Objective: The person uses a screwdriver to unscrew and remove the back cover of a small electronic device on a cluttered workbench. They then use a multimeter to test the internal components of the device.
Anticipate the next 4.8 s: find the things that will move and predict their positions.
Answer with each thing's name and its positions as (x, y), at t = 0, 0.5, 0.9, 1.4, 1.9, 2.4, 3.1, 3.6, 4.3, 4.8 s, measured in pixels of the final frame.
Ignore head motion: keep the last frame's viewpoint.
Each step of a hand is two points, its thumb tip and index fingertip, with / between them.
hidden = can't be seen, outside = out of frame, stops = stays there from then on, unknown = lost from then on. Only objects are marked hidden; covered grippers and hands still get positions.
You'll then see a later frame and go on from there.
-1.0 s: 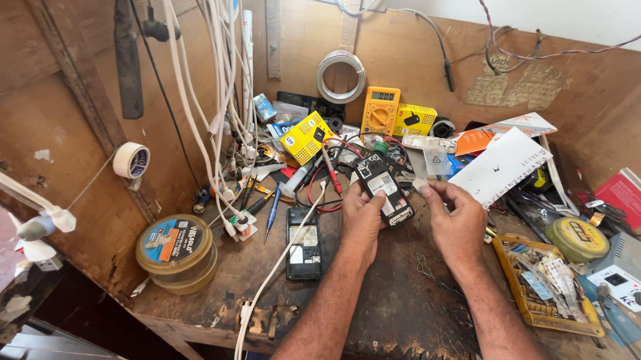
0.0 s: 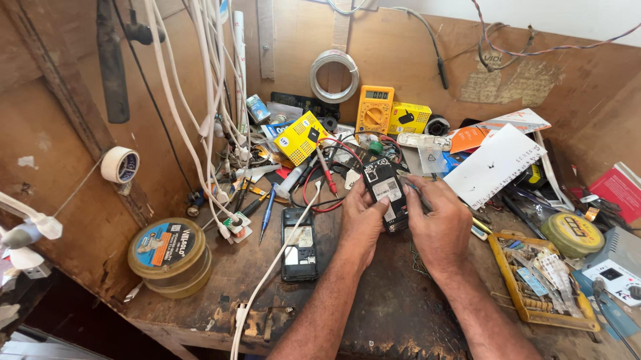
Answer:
black phone with exposed back and white labels: (387, 194) (392, 198) (387, 195) (380, 192) (378, 190) (380, 192) (383, 193) (383, 194) (405, 191) (386, 197)
small metal screwdriver: (420, 199) (420, 208) (426, 209) (416, 200) (416, 207) (416, 214) (418, 216) (435, 211) (455, 194) (443, 191)
left hand: (388, 200)/(383, 173) (393, 201)/(390, 174) (386, 199)/(383, 178) (379, 194)/(376, 177) (380, 193)/(373, 176) (380, 194)/(377, 174) (379, 193)/(379, 177) (388, 197)/(385, 176) (387, 186)/(391, 184) (358, 177)/(365, 170)
right hand: (409, 188)/(410, 176) (411, 189)/(411, 184) (418, 192)/(419, 186) (411, 198)/(412, 188) (404, 196)/(407, 187) (407, 198)/(407, 196) (409, 200)/(407, 195) (431, 186)/(426, 193) (434, 183)/(437, 191) (434, 183)/(428, 181)

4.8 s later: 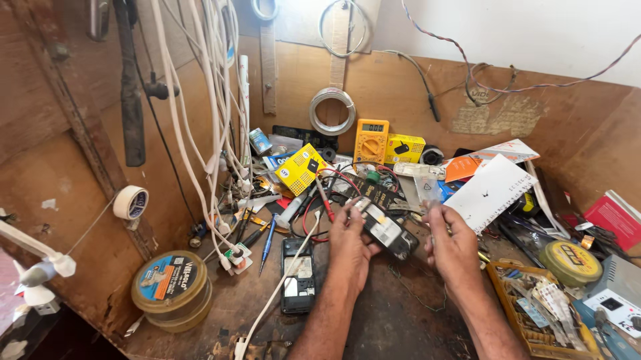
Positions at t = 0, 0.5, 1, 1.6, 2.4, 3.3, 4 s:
black phone with exposed back and white labels: (384, 228) (388, 237) (388, 238) (382, 234) (389, 241) (379, 231) (380, 239)
small metal screwdriver: (438, 222) (421, 229) hidden hidden (410, 231) hidden (409, 245)
right hand: (428, 214)/(423, 211) (402, 221)/(403, 209) (398, 220)/(398, 208) (389, 227)/(388, 210) (402, 217)/(400, 213) (399, 230)/(398, 219) (401, 228)/(397, 224)

